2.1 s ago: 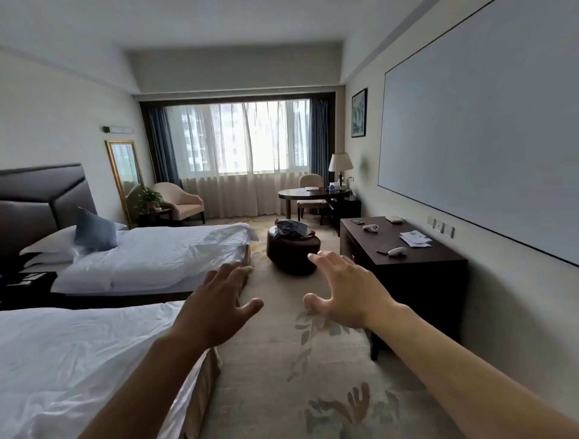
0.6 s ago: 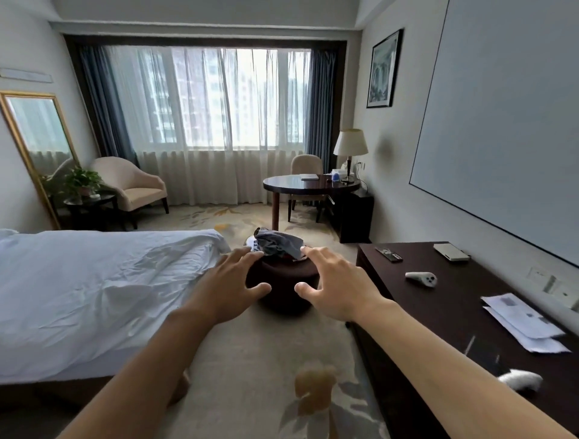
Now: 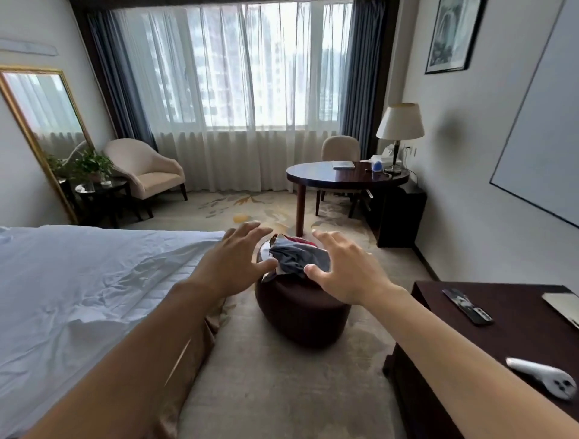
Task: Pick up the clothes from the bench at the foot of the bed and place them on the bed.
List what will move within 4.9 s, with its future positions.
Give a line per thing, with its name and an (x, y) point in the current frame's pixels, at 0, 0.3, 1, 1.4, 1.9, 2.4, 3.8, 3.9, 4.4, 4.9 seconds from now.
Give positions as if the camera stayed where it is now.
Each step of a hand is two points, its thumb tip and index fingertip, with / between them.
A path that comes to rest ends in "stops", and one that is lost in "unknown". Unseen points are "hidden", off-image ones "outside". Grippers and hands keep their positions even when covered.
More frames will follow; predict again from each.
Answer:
blue, red and beige bed runner: (295, 256) (295, 256) (295, 256) (295, 256) (295, 256) (298, 252) (181, 203) (163, 202) (123, 185) (141, 226)
left hand: (277, 255)/(272, 221) (274, 214)/(272, 194) (277, 175)/(275, 166) (279, 184)/(278, 178) (284, 210)/(284, 207) (287, 252)/(290, 245) (157, 187)/(158, 185) (141, 184)/(141, 183) (93, 161)/(92, 159) (163, 250)/(148, 262)
right hand: (303, 259)/(312, 223) (290, 212)/(295, 190) (290, 174)/(293, 164) (290, 191)/(294, 185) (293, 215)/(298, 212) (293, 255)/(295, 247) (170, 189)/(162, 186) (154, 185)/(146, 183) (108, 161)/(99, 158) (134, 216)/(127, 217)

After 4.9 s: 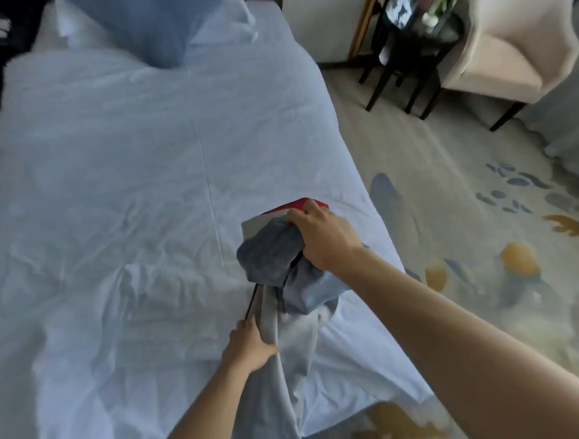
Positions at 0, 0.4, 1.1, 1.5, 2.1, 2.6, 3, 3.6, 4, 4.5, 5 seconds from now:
blue, red and beige bed runner: (288, 276) (287, 294) (300, 117) (300, 237) (300, 215) (329, 252) hidden hidden hidden hidden hidden
left hand: (279, 343)/(249, 315) (270, 310)/(266, 313) (309, 92)/(303, 87) (287, 272)/(267, 255) (239, 251)/(239, 243) (381, 429)/(383, 398) outside outside outside outside unknown
right hand: (306, 232)/(291, 219) (292, 322)/(291, 271) (321, 106)/(325, 39) (298, 280)/(298, 244) (282, 265)/(284, 230) outside outside outside outside outside unknown

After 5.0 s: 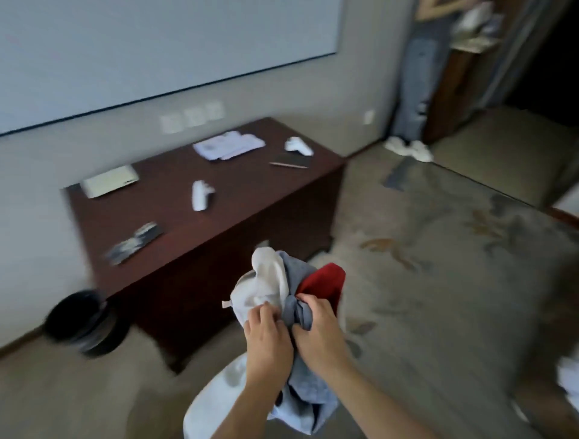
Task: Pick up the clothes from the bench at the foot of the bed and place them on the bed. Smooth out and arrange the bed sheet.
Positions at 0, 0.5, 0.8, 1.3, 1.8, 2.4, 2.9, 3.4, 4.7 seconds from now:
blue, red and beige bed runner: (289, 326) (492, 246) outside outside outside outside outside outside outside
white bed sheet: (569, 376) (569, 376) (569, 376) (569, 376) (569, 376) (569, 376) (569, 376) (569, 376) outside
left hand: (275, 323)/(278, 316) (497, 223)/(501, 223) outside outside outside outside outside outside outside
right hand: (295, 323)/(295, 297) (510, 230)/(518, 218) outside outside outside outside outside outside outside

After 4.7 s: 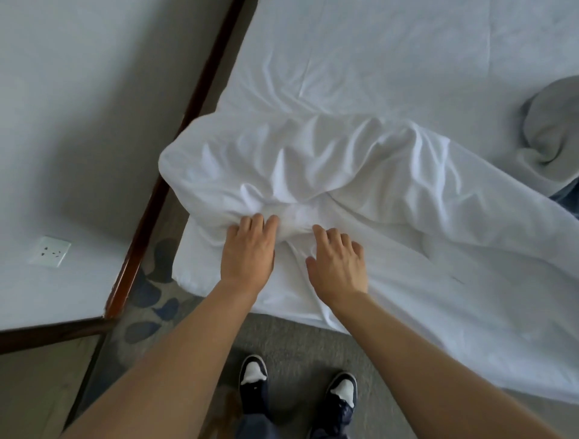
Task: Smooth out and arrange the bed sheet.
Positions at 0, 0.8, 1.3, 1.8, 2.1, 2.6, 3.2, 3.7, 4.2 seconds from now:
white bed sheet: (389, 172) (345, 192) (320, 195) (347, 194) (362, 182) (371, 173) (396, 177) (392, 180) (395, 173)
left hand: (262, 247)/(269, 228) (226, 290)/(223, 279) (146, 315)/(141, 299) (216, 277)/(217, 273) (173, 345)/(181, 330) (269, 267)/(275, 253) (289, 274)/(283, 267) (284, 244)/(291, 243) (276, 259)/(289, 260)
right hand: (313, 260)/(318, 233) (251, 288)/(244, 263) (247, 294)/(238, 265) (282, 311)/(292, 274) (306, 274)/(325, 237) (351, 267)/(355, 254) (343, 275)/(341, 265) (348, 272)/(346, 259) (347, 288)/(335, 274)

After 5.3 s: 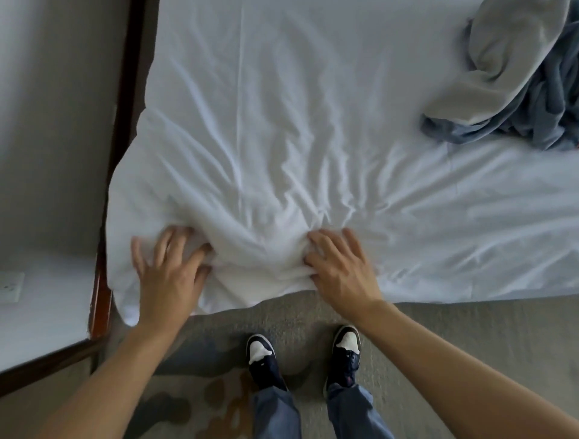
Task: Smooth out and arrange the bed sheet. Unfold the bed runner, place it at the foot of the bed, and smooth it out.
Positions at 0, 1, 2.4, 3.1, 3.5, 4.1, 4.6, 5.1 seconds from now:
blue, red and beige bed runner: (516, 81) (516, 81) (516, 81) (516, 81) (516, 81) (535, 66) (457, 95) (445, 101)
white bed sheet: (335, 145) (329, 136) (360, 137) (371, 50) stops
left hand: (207, 271)/(201, 251) (124, 323)/(121, 338) (299, 246)/(287, 210) (477, 125)/(465, 89) (452, 133)/(460, 113) (446, 86)/(452, 85) (293, 134)/(289, 124) (310, 86)/(298, 89)
right hand: (318, 274)/(312, 259) (219, 270)/(218, 272) (517, 249)/(545, 224) (558, 104)/outside (507, 125)/(491, 104) (484, 72)/(485, 73) (386, 88)/(373, 72) (465, 76)/(468, 82)

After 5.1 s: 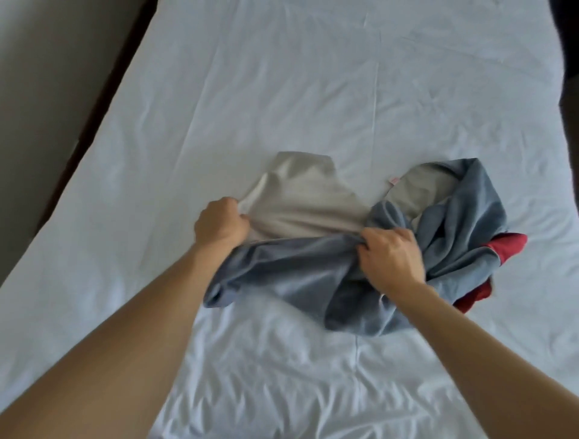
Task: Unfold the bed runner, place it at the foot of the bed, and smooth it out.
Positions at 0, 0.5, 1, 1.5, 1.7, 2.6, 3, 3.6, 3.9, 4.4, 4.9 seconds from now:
blue, red and beige bed runner: (371, 244) (376, 239) (379, 238) (381, 244) (384, 240) (362, 242) (320, 262) (299, 258) (209, 218) (166, 219) (136, 227)
left hand: (234, 217)/(226, 213) (270, 317)/(260, 267) (264, 232)/(267, 226) (289, 273)/(281, 221) (264, 253)/(268, 239) (218, 208)/(226, 213) (160, 233)/(132, 224) (190, 197)/(178, 194) (88, 209)/(75, 211) (31, 235)/(30, 241) outside
right hand: (375, 248)/(377, 255) (298, 261)/(293, 251) (333, 248)/(327, 214) (362, 229)/(357, 209) (300, 254)/(281, 223) (349, 163)/(357, 183) (292, 178)/(301, 154) (234, 184)/(222, 170) (125, 171)/(118, 170) (75, 194)/(74, 193) (37, 199)/(26, 181)

